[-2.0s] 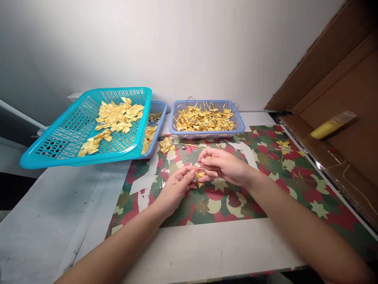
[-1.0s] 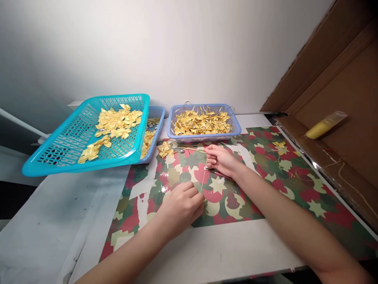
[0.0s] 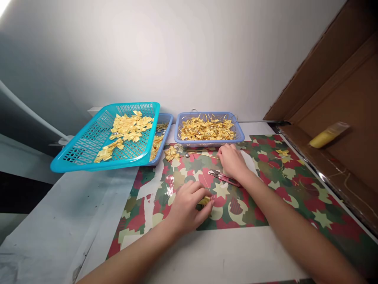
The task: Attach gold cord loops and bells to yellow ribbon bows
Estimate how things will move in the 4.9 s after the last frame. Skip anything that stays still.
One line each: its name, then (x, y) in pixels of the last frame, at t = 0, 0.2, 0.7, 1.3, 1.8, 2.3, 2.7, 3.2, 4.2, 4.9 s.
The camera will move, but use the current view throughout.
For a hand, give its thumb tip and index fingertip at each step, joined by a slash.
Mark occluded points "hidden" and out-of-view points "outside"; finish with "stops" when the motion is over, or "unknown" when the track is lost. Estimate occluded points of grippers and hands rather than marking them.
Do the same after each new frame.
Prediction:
gold cord piece: (208, 155) (211, 156) (214, 157) (210, 153) (195, 166) (198, 169) (192, 171) (190, 177) (192, 178) (192, 184)
left hand: (211, 199)/(211, 199) (207, 194)/(208, 194) (205, 193)/(207, 193) (198, 187)/(203, 178) (187, 173)/(185, 179) (191, 179)/(189, 186) (192, 174)/(191, 183) (190, 176)/(188, 179) (192, 178)/(193, 178) (193, 180)/(196, 187)
right hand: (220, 153)/(218, 156) (220, 154)/(221, 155) (226, 153)/(225, 157) (223, 153)/(223, 157) (214, 163)/(203, 165) (213, 166)/(211, 171) (202, 176)/(196, 177) (193, 177)/(193, 178) (197, 173)/(201, 176) (196, 176)/(198, 178)

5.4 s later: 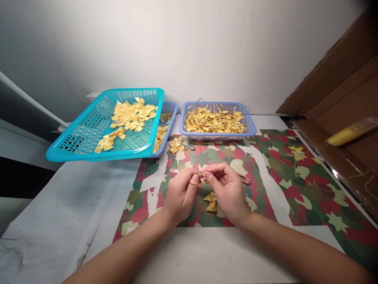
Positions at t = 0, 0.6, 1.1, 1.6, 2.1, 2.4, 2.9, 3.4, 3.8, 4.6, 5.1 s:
yellow ribbon bow with bell: (211, 203) (211, 203) (211, 203) (211, 203) (211, 203) (211, 203) (212, 200) (210, 197) (216, 191) stops
gold cord piece: (200, 180) (202, 183) (203, 185) (206, 188) (216, 197) (217, 200) (223, 194) (219, 191) (221, 185) (221, 192) (222, 195)
left hand: (197, 176)/(204, 181) (199, 178)/(201, 184) (199, 179)/(201, 187) (204, 181)/(202, 194) (214, 190)/(210, 203) (216, 195)/(211, 206) (214, 200)/(212, 197) (210, 191)/(207, 196) (216, 184)/(210, 188) (218, 193)/(215, 203) (217, 196)/(217, 190)
right hand: (205, 172)/(207, 173) (205, 172)/(206, 174) (206, 182)/(207, 178) (213, 185)/(224, 191) (219, 194)/(225, 204) (220, 195)/(235, 205) (229, 197)/(234, 208) (219, 200)/(222, 212) (224, 191)/(225, 204) (223, 193)/(227, 207) (223, 194)/(227, 208)

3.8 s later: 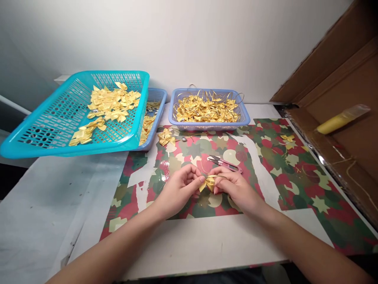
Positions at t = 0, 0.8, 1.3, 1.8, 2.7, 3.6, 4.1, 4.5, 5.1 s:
yellow ribbon bow with bell: (207, 184) (210, 182) (210, 184) (211, 182) (209, 183) (207, 193) (207, 190) (204, 181) (209, 190)
gold cord piece: (213, 177) (212, 184) (213, 187) (214, 188) (210, 190) (204, 192) (204, 188) (201, 183) (205, 192)
needle with yellow thread: (204, 168) (205, 167) (205, 168) (206, 168) (205, 168) (204, 174) (204, 180) (218, 178) (223, 187)
left hand: (207, 176)/(201, 181) (210, 184)/(207, 195) (209, 188)/(208, 182) (207, 187)/(208, 188) (215, 188)/(211, 189) (206, 196)/(204, 200) (206, 192)/(202, 196) (201, 184)/(201, 189) (206, 190)/(208, 195)
right hand: (216, 182)/(217, 195) (215, 184)/(218, 198) (214, 186)/(218, 200) (216, 183)/(217, 197) (212, 185)/(218, 198) (214, 183)/(221, 197) (211, 180)/(212, 189) (240, 175)/(237, 184) (248, 175)/(244, 183)

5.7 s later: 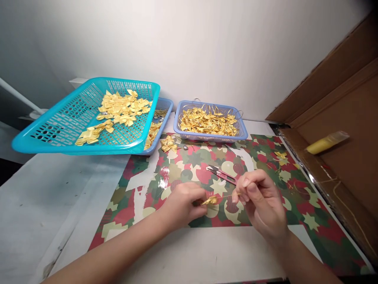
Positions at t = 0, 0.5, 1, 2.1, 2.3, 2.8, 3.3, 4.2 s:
yellow ribbon bow with bell: (210, 201) (205, 179) (195, 176) (203, 185) (203, 186) stops
gold cord piece: (206, 203) (197, 178) (186, 173) (195, 182) (195, 183) (195, 186) (198, 195) (195, 187)
needle with yellow thread: (227, 197) (213, 204) (210, 184) (214, 190) (211, 191) (211, 191) (212, 193) (212, 195)
left hand: (203, 203)/(202, 209) (204, 180)/(195, 184) (193, 179)/(184, 181) (202, 187)/(194, 190) (202, 187)/(192, 191) (203, 188)/(195, 192) (204, 191)/(199, 196) (203, 189)/(195, 194)
right hand: (250, 184)/(246, 189) (232, 214)/(229, 222) (221, 185)/(223, 193) (219, 187)/(220, 195) (215, 196)/(214, 204) (216, 194)/(215, 203) (217, 196)/(217, 206) (219, 197)/(219, 208)

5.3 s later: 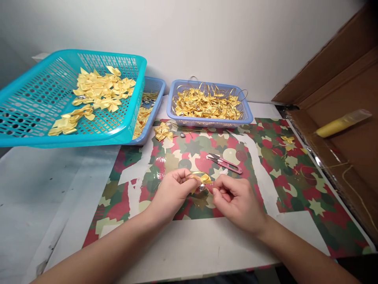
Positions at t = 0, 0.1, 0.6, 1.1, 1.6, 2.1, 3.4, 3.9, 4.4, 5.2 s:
left hand: (201, 180)/(195, 186) (201, 180)/(195, 186) (200, 184)/(195, 188) (201, 184)/(195, 188) (202, 186)/(195, 190) (200, 184)/(195, 188) (204, 186)/(194, 189) stops
right hand: (217, 190)/(222, 200) (217, 190)/(222, 199) (219, 191)/(225, 201) (221, 192)/(227, 202) (220, 193)/(226, 203) (220, 192)/(228, 201) (219, 192)/(227, 201) (219, 192)/(228, 201) (218, 193)/(225, 202) (215, 188)/(214, 198)

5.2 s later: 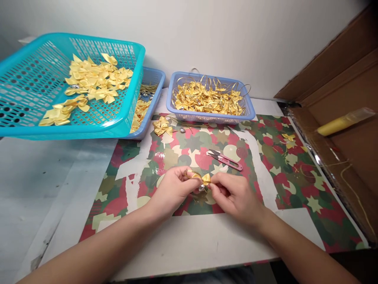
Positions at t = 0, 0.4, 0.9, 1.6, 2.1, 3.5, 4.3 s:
right hand: (215, 185)/(214, 194) (215, 181)/(208, 185) stops

